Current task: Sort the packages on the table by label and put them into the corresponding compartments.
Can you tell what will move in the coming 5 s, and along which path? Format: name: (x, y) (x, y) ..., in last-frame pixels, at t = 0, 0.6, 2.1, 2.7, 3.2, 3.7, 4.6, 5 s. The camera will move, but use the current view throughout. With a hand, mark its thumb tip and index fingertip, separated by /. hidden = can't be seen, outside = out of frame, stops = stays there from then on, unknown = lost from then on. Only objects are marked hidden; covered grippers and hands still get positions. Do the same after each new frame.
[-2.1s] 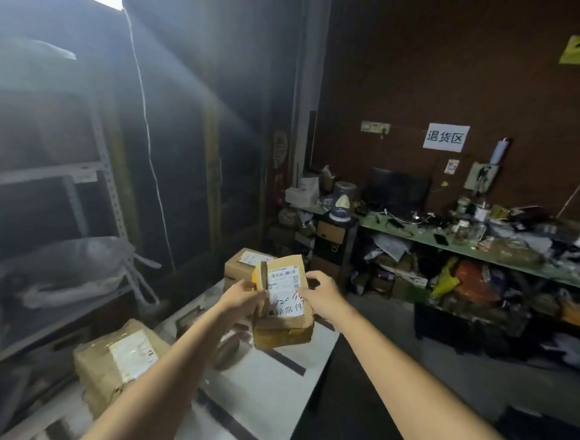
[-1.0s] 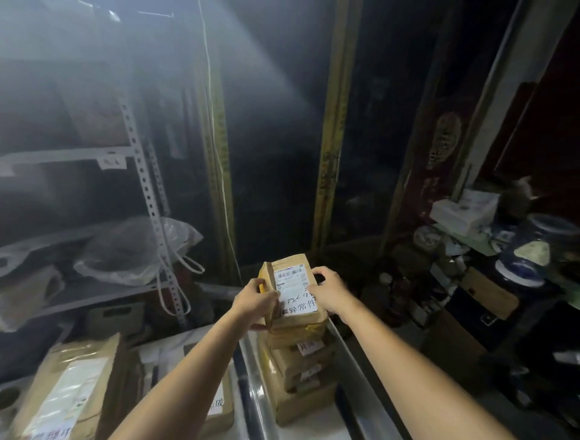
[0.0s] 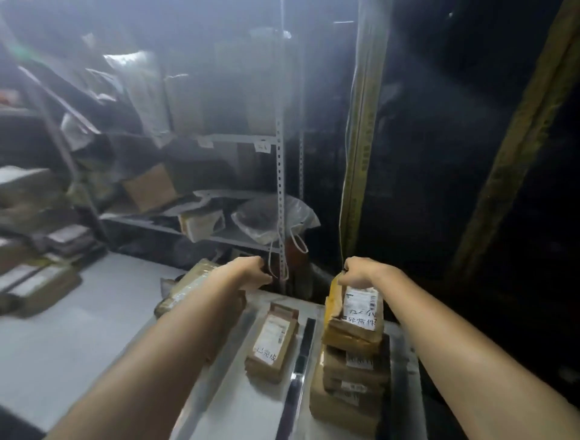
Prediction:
brown cardboard box marked 8685: hidden outside outside outside outside outside (59, 293) (133, 272)
left hand: (272, 278)/(265, 268) outside outside outside outside outside (19, 265)/(41, 251) (88, 243)/(111, 227)
right hand: (336, 280)/(345, 273) (70, 287)/(90, 275) outside outside outside outside (48, 279)/(89, 270) (116, 259)/(158, 252)

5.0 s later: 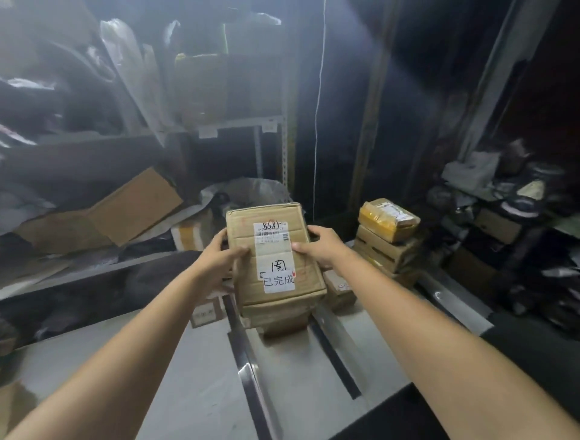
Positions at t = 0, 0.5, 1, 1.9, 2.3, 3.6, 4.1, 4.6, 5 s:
brown cardboard box marked 8685: (275, 263) (362, 260) (390, 277) (371, 307) (374, 310) (369, 324) (369, 324) (364, 319) (364, 319)
left hand: (248, 247)/(236, 230) (343, 247)/(329, 231) (385, 270)/(358, 254) (367, 298)/(340, 289) (370, 302)/(345, 292) (362, 315)/(344, 307) (364, 309)/(347, 308) (334, 276)/(319, 272) (240, 333)/(207, 324)
right hand: (291, 244)/(306, 226) (383, 245)/(398, 229) (412, 260)/(411, 245) (385, 289)/(380, 271) (391, 291)/(384, 273) (383, 307)/(377, 290) (384, 304)/(378, 290) (361, 265)/(352, 259) (296, 263)/(283, 256)

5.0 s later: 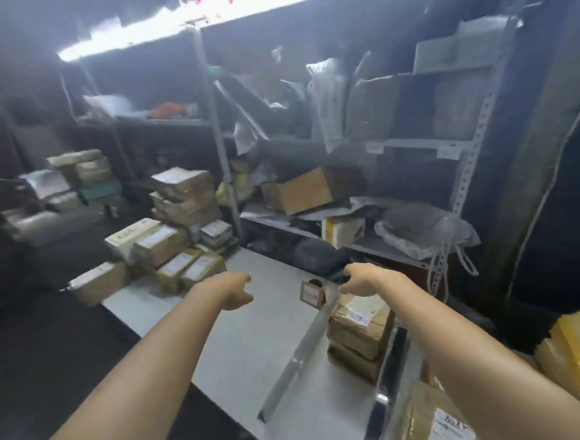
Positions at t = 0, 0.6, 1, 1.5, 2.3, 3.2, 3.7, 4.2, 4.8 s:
brown cardboard box marked 0337: (160, 245) (160, 245) (160, 245) (160, 245) (165, 245) (175, 242) (197, 269) (237, 373) outside
left hand: (251, 293)/(248, 275) (60, 290)/(66, 278) (62, 267)/(64, 264) (95, 229)/(98, 229) (153, 233)/(156, 228) (161, 232)/(170, 228) (183, 256)/(201, 248) (225, 342)/(257, 325) outside/(425, 438)
right hand: (341, 288)/(345, 278) (148, 257)/(161, 249) (129, 241)/(137, 235) (140, 223)/(152, 220) (160, 235)/(173, 236) (168, 238)/(185, 233) (188, 269)/(213, 262) (225, 382)/(267, 391) outside

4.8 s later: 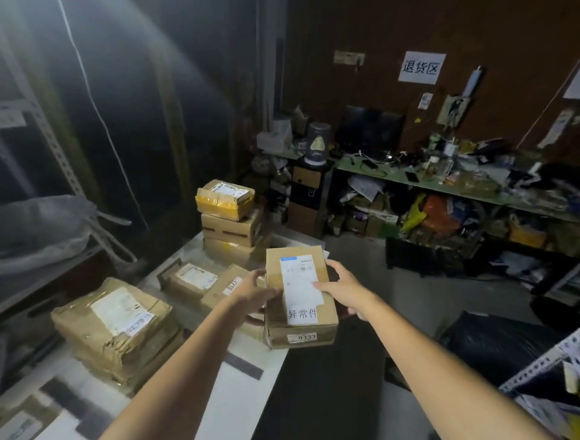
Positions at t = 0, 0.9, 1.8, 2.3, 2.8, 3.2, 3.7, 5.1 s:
brown cardboard box marked 0337: (300, 295) (275, 184) (213, 176) (210, 188) (208, 189) (204, 182) stops
left hand: (281, 291)/(269, 273) (274, 168)/(258, 165) (222, 157)/(202, 157) (223, 166)/(201, 165) (217, 165)/(199, 167) (214, 177)/(198, 173) (185, 230)/(156, 235) unknown
right hand: (316, 282)/(324, 261) (293, 159)/(290, 151) (233, 146)/(224, 140) (233, 158)/(223, 153) (230, 156)/(222, 152) (229, 148)/(222, 148) (195, 189)/(178, 187) unknown

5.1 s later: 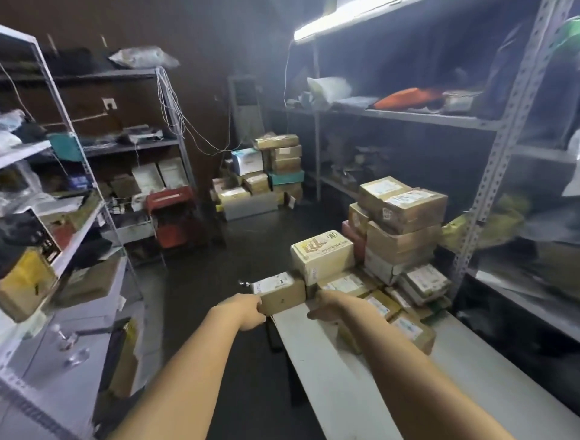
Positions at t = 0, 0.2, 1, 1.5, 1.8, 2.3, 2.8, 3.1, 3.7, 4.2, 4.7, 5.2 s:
cream box with toast pictures: (322, 256) (322, 256) (319, 250) (323, 257) (323, 251) (343, 267) (356, 260) (361, 246) (353, 245) (356, 253) (368, 264) (401, 315)
left hand: (264, 317)/(261, 308) (262, 284)/(261, 278) (303, 237)/(304, 233) (312, 244)/(313, 243) (311, 230)/(312, 232) (325, 237)/(335, 240) (341, 248)/(356, 246) (350, 247)/(344, 223) (334, 229)/(347, 224) (335, 227)/(341, 245) (353, 242)/(362, 236) (386, 286)/(398, 277)

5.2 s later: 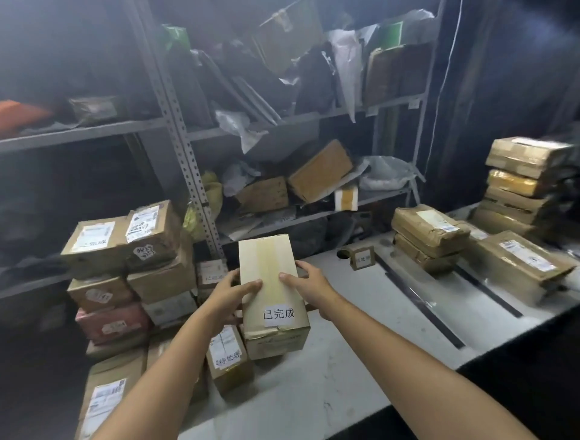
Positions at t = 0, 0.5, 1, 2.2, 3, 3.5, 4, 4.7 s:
cream box with toast pictures: (273, 293) (390, 273) (510, 260) (503, 192) (477, 200) (473, 204) (472, 206) (477, 205)
left hand: (262, 283)/(247, 273) (384, 258)/(366, 247) (501, 240)/(490, 234) (495, 181)/(480, 182) (474, 193)/(456, 194) (469, 196)/(452, 197) stops
right hand: (282, 272)/(294, 259) (402, 254)/(414, 248) (530, 245)/(540, 244) (510, 178)/(511, 176) (477, 189)/(472, 188) (473, 193)/(469, 192) (473, 196)/(469, 194) (478, 194)/(474, 195)

